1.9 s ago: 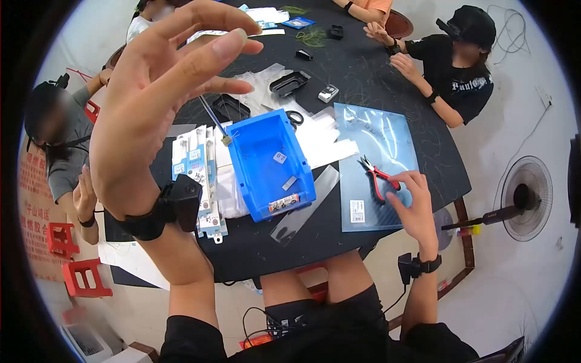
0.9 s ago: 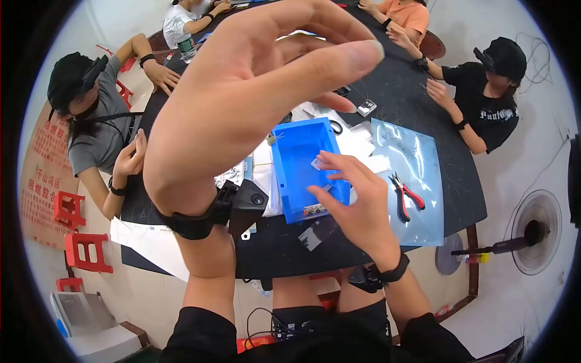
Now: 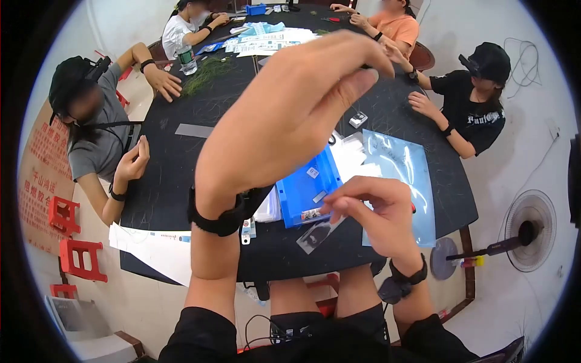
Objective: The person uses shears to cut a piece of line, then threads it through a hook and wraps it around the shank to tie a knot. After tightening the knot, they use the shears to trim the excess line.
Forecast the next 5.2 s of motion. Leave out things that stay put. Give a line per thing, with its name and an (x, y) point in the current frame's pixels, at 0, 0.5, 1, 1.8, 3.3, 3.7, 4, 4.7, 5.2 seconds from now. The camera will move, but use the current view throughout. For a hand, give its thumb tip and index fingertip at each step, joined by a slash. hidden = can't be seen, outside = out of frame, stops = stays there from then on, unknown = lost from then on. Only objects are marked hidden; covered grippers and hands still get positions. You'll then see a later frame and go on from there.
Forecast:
fishing hook with green line: hidden (459, 169) (425, 159) (415, 147) (392, 101) (387, 98) (385, 93) (377, 86) (376, 87)
left hand: (365, 72)/(374, 64) (410, 203)/(450, 138) (406, 164)/(433, 144) (397, 148)/(407, 143) (373, 97)/(380, 93) (368, 96)/(376, 89) (365, 93)/(373, 85) (362, 89)/(365, 81) (360, 88)/(364, 79)
right hand: (336, 197)/(329, 195) (461, 164)/(443, 161) (408, 187)/(401, 178) (402, 207)/(412, 188) outside (485, 349)/(495, 335) unknown

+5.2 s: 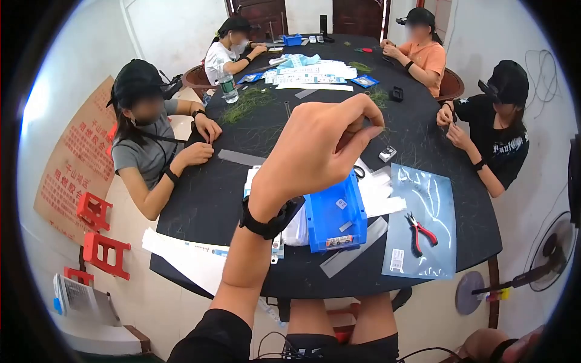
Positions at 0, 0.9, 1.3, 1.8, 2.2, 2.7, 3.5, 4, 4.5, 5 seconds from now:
red-handled pliers: (418, 230) (419, 230) (436, 230) (428, 105) (350, 73) (336, 81) (349, 83) (350, 86) stops
fishing hook with green line: (384, 130) (386, 129) (384, 122) (369, 93) (322, 64) (321, 64) (329, 77) (327, 76) (338, 77) (333, 72)
left hand: (371, 131)/(374, 123) (371, 131)/(373, 127) (371, 125)/(372, 120) (357, 97)/(361, 91) (313, 72)/(313, 62) (310, 67)/(304, 59) (317, 76)/(319, 71) (316, 76)/(320, 70) (328, 79)/(328, 75) (318, 70)/(327, 65)

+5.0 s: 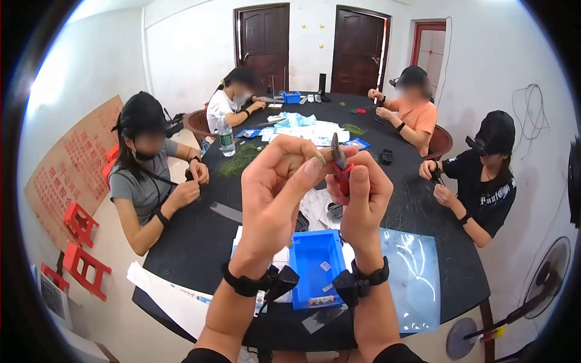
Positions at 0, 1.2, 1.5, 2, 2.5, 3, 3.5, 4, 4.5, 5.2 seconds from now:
red-handled pliers: (341, 166) (333, 172) (339, 169) (344, 167) (347, 167) (390, 158) (382, 171) (404, 158) (367, 278) (360, 274)
fishing hook with green line: (321, 160) (316, 157) (326, 160) (331, 160) (333, 161) (329, 160) (327, 162) (312, 161) (312, 163) (297, 155)
left hand: (309, 158)/(317, 152) (307, 164)/(306, 157) (317, 169)/(316, 163) (319, 168)/(317, 165) (322, 167)/(320, 168) (319, 166)/(317, 164) (318, 165)/(317, 163) (296, 165)/(304, 152) (294, 173)/(307, 158) (288, 160)/(295, 151)
right hand: (353, 164)/(335, 161) (333, 178)/(332, 164) (344, 174)/(334, 167) (346, 173)/(336, 164) (357, 168)/(333, 168) (353, 167)/(358, 151) (351, 169)/(360, 147) (423, 148)/(410, 144) (372, 284)/(376, 265) (340, 238)/(345, 226)

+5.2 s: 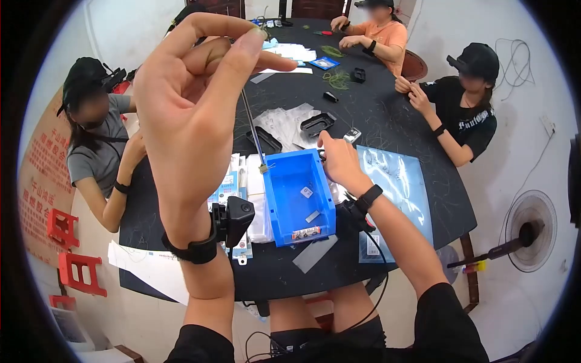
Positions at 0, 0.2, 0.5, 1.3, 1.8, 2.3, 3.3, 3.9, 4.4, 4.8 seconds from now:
black shears: (322, 155) (324, 155) (325, 154) hidden outside outside outside (321, 0) (313, 7) (327, 9)
fishing hook with green line: (266, 34) (270, 35) (273, 35) (266, 38) (255, 10) (298, 18) (304, 28) (299, 30) (296, 31) (303, 33)
left hand: (253, 39)/(262, 33) (257, 40)/(265, 33) (261, 40)/(269, 38) (244, 37)/(250, 48) (240, 15)/(258, 17) (282, 14)/(299, 21) (286, 26)/(296, 37) (280, 27)/(290, 40) (276, 29)/(289, 44) (278, 30)/(290, 46)
right hand: (319, 160)/(324, 145) (321, 164)/(331, 151) (328, 162)/(333, 150) (320, 85)/(340, 59) (279, 120)/(303, 71) (278, 138)/(299, 70) (272, 134)/(293, 69) (267, 132)/(289, 72) (264, 131)/(288, 76) (267, 127)/(292, 81)

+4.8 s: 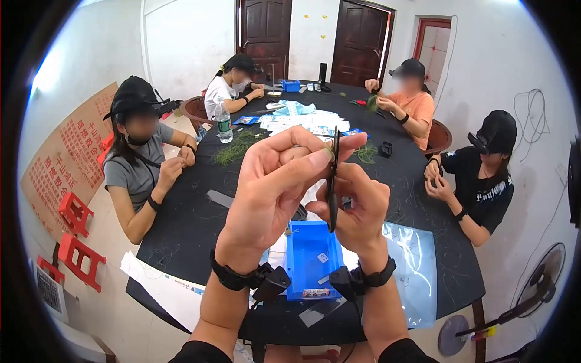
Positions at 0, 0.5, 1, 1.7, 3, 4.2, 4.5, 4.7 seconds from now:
black shears: (334, 174) (355, 178) (412, 161) (408, 166) (360, 186) (357, 192) stops
fishing hook with green line: (330, 150) (321, 148) (344, 178) (348, 177) (341, 165) (341, 173) stops
left hand: (313, 147)/(320, 158) (308, 145)/(320, 152) (332, 178)/(338, 181) (337, 176)/(341, 178) (331, 161)/(338, 164) (331, 173)/(332, 177) stops
right hand: (297, 206)/(321, 172) (316, 207)/(339, 167) (358, 170)/(388, 139) (355, 170)/(380, 151) (368, 213)/(344, 206) (360, 223)/(339, 210) (368, 222)/(339, 212) (370, 224)/(341, 213)

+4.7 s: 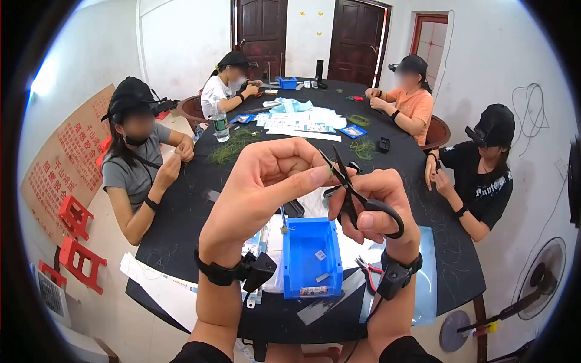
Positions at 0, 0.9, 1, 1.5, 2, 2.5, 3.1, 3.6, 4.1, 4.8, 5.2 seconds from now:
black shears: (350, 189) (349, 192) (349, 193) (347, 193) (343, 193) (340, 196) (337, 194) (334, 191) (344, 182) (331, 203) (328, 221)
fishing hook with green line: (330, 171) (329, 178) (329, 180) (329, 176) (327, 171) (323, 174) (322, 172) (319, 169) (318, 165) (293, 158) (269, 143)
left hand: (321, 171)/(320, 174) (321, 179)/(320, 182) (322, 181)/(319, 184) (322, 178)/(319, 183) (318, 171)/(318, 176) (315, 174)/(317, 179) (313, 172)/(315, 180) (311, 168)/(319, 174) (309, 163)/(315, 164) (285, 158)/(287, 158) (256, 140)/(270, 143)
right hand: (362, 220)/(334, 210) (371, 225)/(336, 218) (372, 228)/(335, 219) (343, 236)/(329, 212) (329, 231)/(324, 202) (324, 233)/(318, 197) (319, 228)/(316, 192) (313, 229)/(315, 193) (319, 210)/(324, 181) (339, 213)/(345, 209) (332, 186)/(333, 183)

